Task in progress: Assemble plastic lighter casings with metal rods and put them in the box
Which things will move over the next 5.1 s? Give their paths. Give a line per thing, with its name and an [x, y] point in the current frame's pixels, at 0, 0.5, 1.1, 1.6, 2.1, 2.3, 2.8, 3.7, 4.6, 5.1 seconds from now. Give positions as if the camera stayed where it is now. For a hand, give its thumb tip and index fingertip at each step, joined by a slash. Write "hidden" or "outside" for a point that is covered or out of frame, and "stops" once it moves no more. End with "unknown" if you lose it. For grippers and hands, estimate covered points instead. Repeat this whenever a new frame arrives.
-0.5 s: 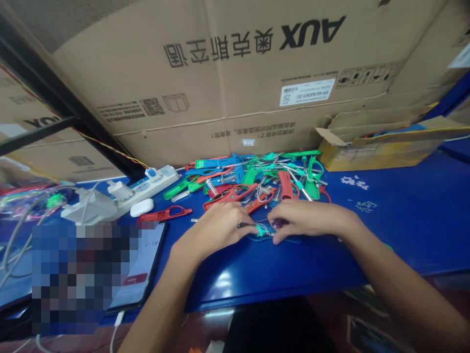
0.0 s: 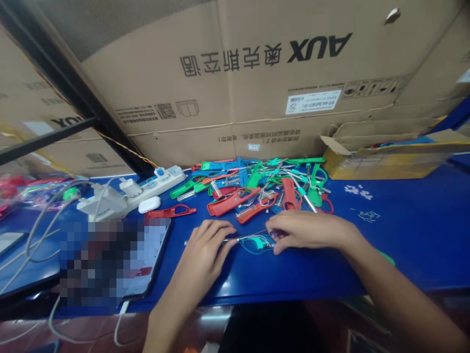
clear plastic lighter fuel tank: hidden hidden hidden hidden [217, 182] [222, 179] [265, 193] [274, 194] stops
left hand: [234, 240]/[238, 234] [231, 241]/[236, 240] [230, 240]/[235, 241] [234, 242]/[233, 226] [223, 188]/[215, 192] [224, 185]/[218, 190] [266, 200]/[258, 205] [271, 202]/[272, 189] [271, 199]/[272, 198] [269, 198]/[269, 196]
right hand: [272, 251]/[282, 241] [269, 251]/[280, 241] [269, 253]/[279, 241] [280, 202]/[281, 205] [320, 177]/[331, 180] [339, 179]/[343, 182] [341, 186]/[354, 188] [314, 191]/[319, 196] [280, 183]/[284, 190] [281, 184]/[285, 192]

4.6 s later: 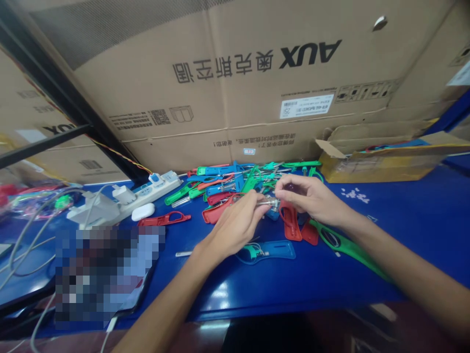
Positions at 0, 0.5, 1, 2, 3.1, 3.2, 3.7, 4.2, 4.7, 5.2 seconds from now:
clear plastic lighter fuel tank: [269, 203] [269, 201] [268, 201] [267, 202] [285, 251] [285, 246] [280, 249] [265, 251] stops
left hand: [267, 207]/[268, 205] [265, 205]/[265, 203] [263, 204]/[262, 202] [268, 209]/[274, 223] [259, 244]/[253, 244] [259, 245]/[254, 244] [252, 241]/[251, 241] [249, 257]/[257, 256] stops
right hand: [274, 191]/[280, 197] [275, 192]/[280, 200] [275, 195]/[281, 202] [268, 209]/[265, 204] [287, 267]/[283, 261] [286, 260]/[285, 254] [281, 263]/[279, 255] [267, 265]/[265, 256] stops

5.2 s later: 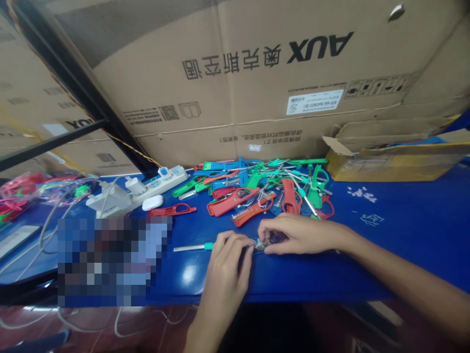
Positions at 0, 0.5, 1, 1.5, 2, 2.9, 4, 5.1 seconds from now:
left hand: [250, 249]/[256, 249] [250, 251]/[257, 249] [249, 249]/[255, 248] [248, 250]/[255, 249] [248, 249]/[253, 249] [247, 257]/[244, 235] [245, 253]/[247, 240] [245, 251]/[249, 236]
right hand: [267, 254]/[265, 246] [267, 253]/[264, 246] [265, 251]/[263, 248] [263, 252]/[262, 252] [263, 250]/[263, 250] [265, 239]/[261, 235] [267, 238]/[266, 236] [275, 234]/[260, 237]

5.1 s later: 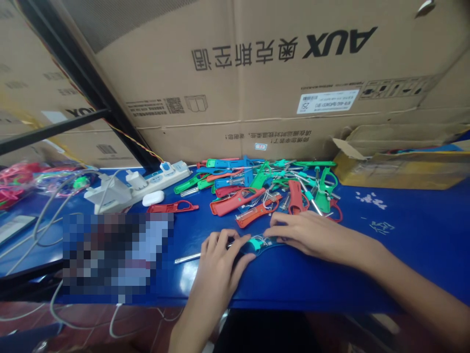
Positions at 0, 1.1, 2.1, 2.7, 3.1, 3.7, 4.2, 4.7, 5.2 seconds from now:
left hand: [248, 253]/[252, 237] [249, 254]/[252, 240] [247, 253]/[246, 245] [247, 255]/[240, 234] [261, 255]/[251, 220] [222, 175]/[221, 168] [221, 175]/[224, 177] [230, 165]/[228, 161] [224, 183]/[224, 183]
right hand: [280, 237]/[265, 239] [265, 243]/[253, 239] [262, 249]/[252, 244] [270, 233]/[258, 223] [314, 188]/[307, 192] [296, 198]/[290, 201] [293, 202]/[287, 205] [293, 200]/[292, 206] [295, 201]/[293, 208]

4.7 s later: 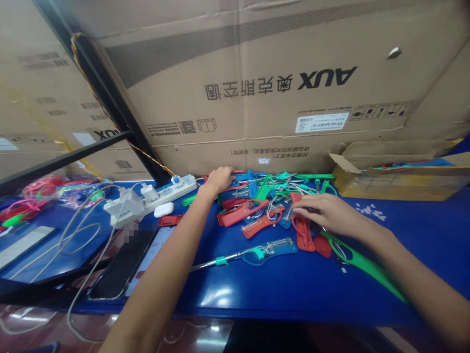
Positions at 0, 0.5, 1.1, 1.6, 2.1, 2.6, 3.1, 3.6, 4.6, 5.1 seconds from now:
blue plastic casing cover half: [234, 178] [233, 185] [233, 187] [236, 191] [247, 196] [268, 196] [274, 186] [312, 186] [287, 195] [276, 199]
left hand: [235, 178]/[234, 174] [230, 194]/[230, 195] [223, 176]/[221, 183] [232, 166]/[229, 173] [249, 173]/[242, 177] [265, 178]/[259, 179] [260, 168]/[251, 175] [302, 214]/[292, 211] [270, 218]/[270, 190] [266, 199]/[272, 201]
right hand: [296, 210]/[296, 217] [298, 211]/[297, 218] [296, 215]/[292, 219] [292, 220]/[288, 224] [283, 220]/[273, 208] [282, 206]/[285, 202] [286, 204]/[289, 184] [299, 194]/[299, 205] [305, 193]/[300, 185] [296, 206]/[284, 200]

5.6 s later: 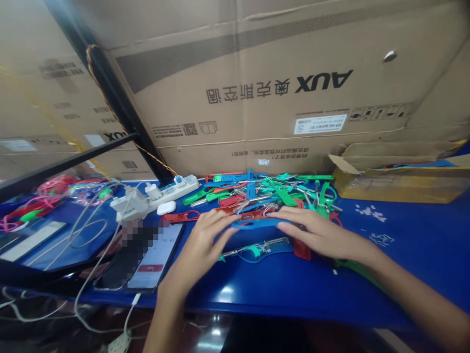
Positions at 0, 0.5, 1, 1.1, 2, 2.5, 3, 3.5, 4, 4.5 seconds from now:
blue lighter casing with metal rod: [254, 251] [249, 254] [248, 255] [248, 255] [249, 255] [247, 254] [240, 256] [210, 297] outside hidden
blue plastic casing cover half: [254, 224] [259, 246] [258, 248] [259, 249] [258, 249] [256, 249] [260, 262] [217, 338] outside hidden
left hand: [235, 230]/[244, 217] [226, 256]/[228, 249] [230, 255]/[235, 250] [230, 255]/[235, 250] [231, 255]/[237, 249] [229, 253]/[236, 250] [170, 289]/[153, 264] [209, 275]/[229, 282] outside unknown
right hand: [279, 228]/[262, 216] [278, 250]/[269, 239] [279, 255]/[272, 242] [279, 254]/[271, 242] [276, 252]/[271, 242] [279, 248]/[273, 240] [276, 276]/[280, 272] [268, 312]/[266, 321] [358, 350]/[322, 337] unknown

